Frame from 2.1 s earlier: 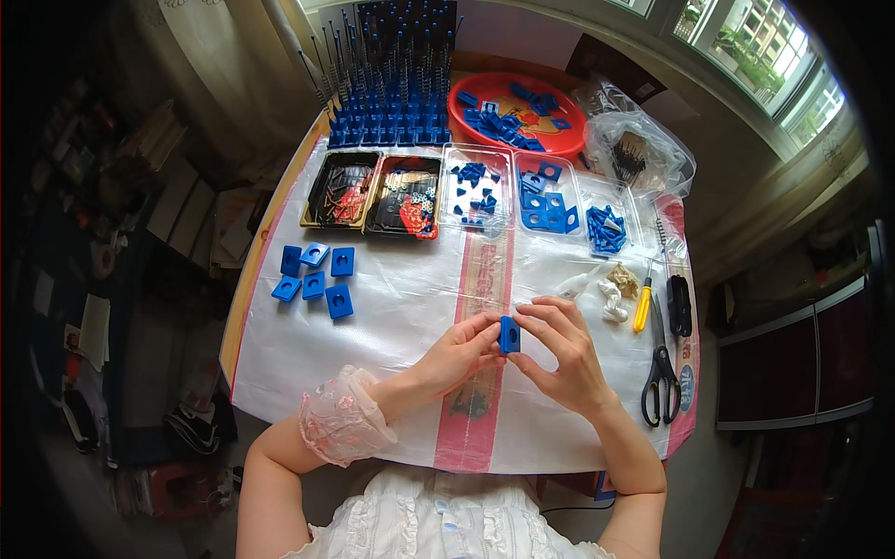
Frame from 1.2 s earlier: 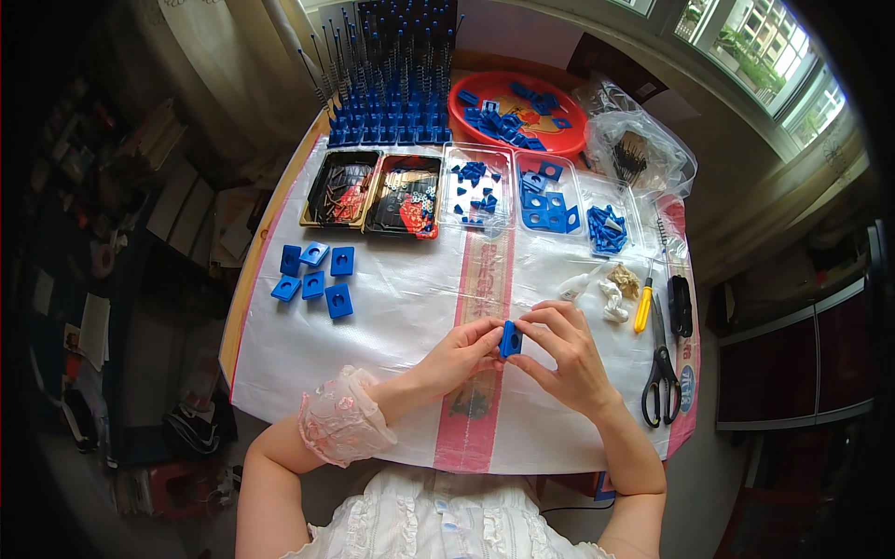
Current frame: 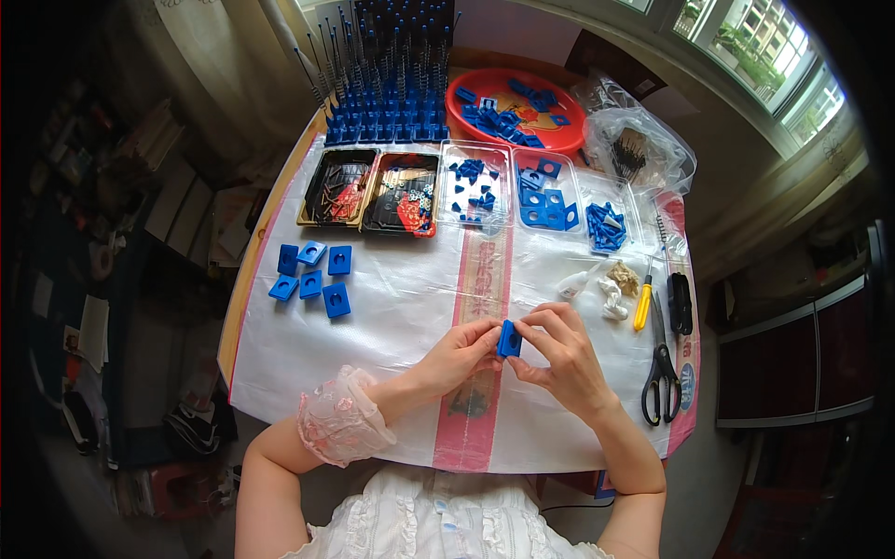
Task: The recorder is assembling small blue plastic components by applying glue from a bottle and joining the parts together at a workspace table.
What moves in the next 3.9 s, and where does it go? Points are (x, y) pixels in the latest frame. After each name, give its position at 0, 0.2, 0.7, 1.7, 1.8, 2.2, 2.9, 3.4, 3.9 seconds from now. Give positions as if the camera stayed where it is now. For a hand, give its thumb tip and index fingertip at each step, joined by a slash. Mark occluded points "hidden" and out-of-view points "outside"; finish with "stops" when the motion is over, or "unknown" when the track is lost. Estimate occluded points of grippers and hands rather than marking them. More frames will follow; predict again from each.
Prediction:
blue plastic plate with round hole: (510, 340) (509, 336) (511, 338) (515, 344) (519, 344) (539, 355) (519, 343) stops
right hand: (515, 360)/(522, 327) (517, 354)/(526, 326) (517, 358)/(520, 347) (524, 362)/(524, 351) (529, 365)/(528, 353) (547, 371)/(542, 361) (522, 366)/(527, 353) stops

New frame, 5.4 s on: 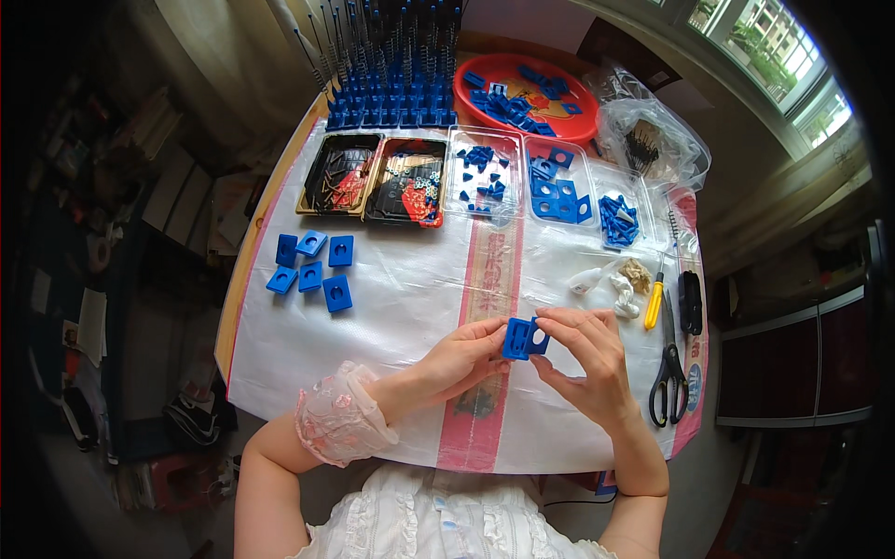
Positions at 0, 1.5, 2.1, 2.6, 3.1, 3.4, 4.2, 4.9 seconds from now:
left hand: (507, 328)/(529, 322) (512, 332)/(534, 325) (512, 333)/(535, 326) (511, 332)/(533, 326) (510, 333)/(532, 325) (511, 332)/(534, 324) (505, 335)/(532, 325) (512, 350)/(534, 335)
right hand: (541, 357)/(545, 323) (532, 362)/(531, 327) stops

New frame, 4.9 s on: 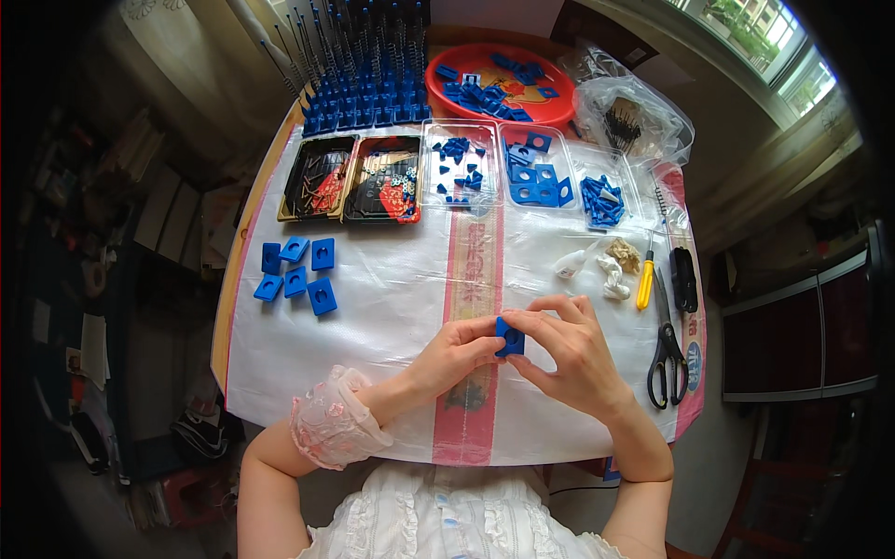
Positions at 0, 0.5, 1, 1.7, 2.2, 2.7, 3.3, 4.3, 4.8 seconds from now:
blue plastic base block: (506, 337) (505, 338) (505, 335) (504, 331) (504, 333) (498, 325) (490, 315) (500, 329) (502, 332)
blue plastic plate with round hole: (510, 337) (508, 338) (506, 335) (504, 331) (504, 333) (498, 325) (490, 315) (500, 329) (502, 332)
left hand: (499, 340)/(521, 323) (498, 342)/(521, 326) (495, 341)/(515, 326) (493, 333)/(512, 320) (494, 335)/(514, 321) (489, 328)/(507, 310) (479, 317)/(498, 303) (491, 331)/(509, 311) (492, 336)/(512, 316)
right hand: (517, 356)/(513, 319) (516, 357)/(512, 321) (520, 356)/(516, 312) (557, 321)/(551, 293) (544, 315)/(541, 296) (539, 311)/(547, 297) (539, 315)/(548, 318) (520, 319)/(519, 320) (515, 323)/(518, 329)

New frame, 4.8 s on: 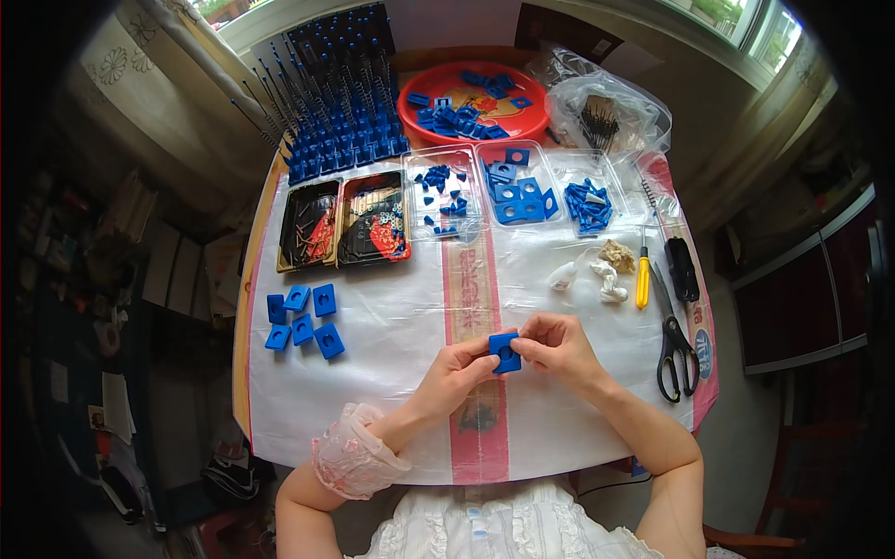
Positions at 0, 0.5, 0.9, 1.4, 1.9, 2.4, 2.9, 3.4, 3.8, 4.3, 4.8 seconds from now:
blue plastic base block: (505, 352) (506, 354) (489, 332) stops
blue plastic plate with round hole: (505, 352) (506, 354) (489, 332) stops
left hand: (495, 358)/(513, 335) (496, 358)/(514, 336) (480, 336)/(497, 318) stops
right hand: (515, 343)/(519, 348) (517, 342)/(523, 348) (526, 328)/(537, 323) (533, 347)/(548, 358) (545, 344)/(561, 369) (537, 327)/(559, 340) (570, 302)/(580, 326) (571, 295)/(576, 320) (570, 290)/(574, 311) (566, 293)/(556, 299) (555, 317)/(551, 302)

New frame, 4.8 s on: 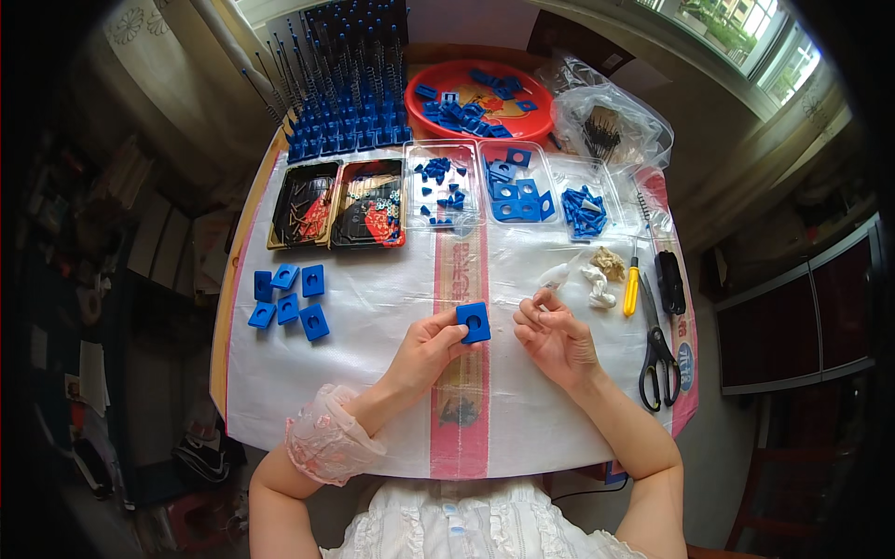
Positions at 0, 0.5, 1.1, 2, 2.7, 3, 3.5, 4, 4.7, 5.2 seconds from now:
blue plastic base block: (473, 323) (475, 325) (490, 345) (494, 351) (498, 344) stops
blue plastic plate with round hole: (473, 323) (475, 325) (490, 345) (494, 349) (498, 341) stops
left hand: (465, 327)/(482, 312) (466, 330)/(484, 313) (483, 348)/(501, 323) (482, 349)/(504, 335) (486, 347)/(501, 325) stops
right hand: (544, 316)/(540, 300) (534, 316)/(529, 311) (504, 339)/(500, 334) (504, 342)/(506, 347) (505, 337)/(505, 337) (507, 341)/(508, 331) (503, 348)/(510, 337) (504, 347)/(511, 339) (506, 335)/(503, 331) (508, 330)/(506, 333)

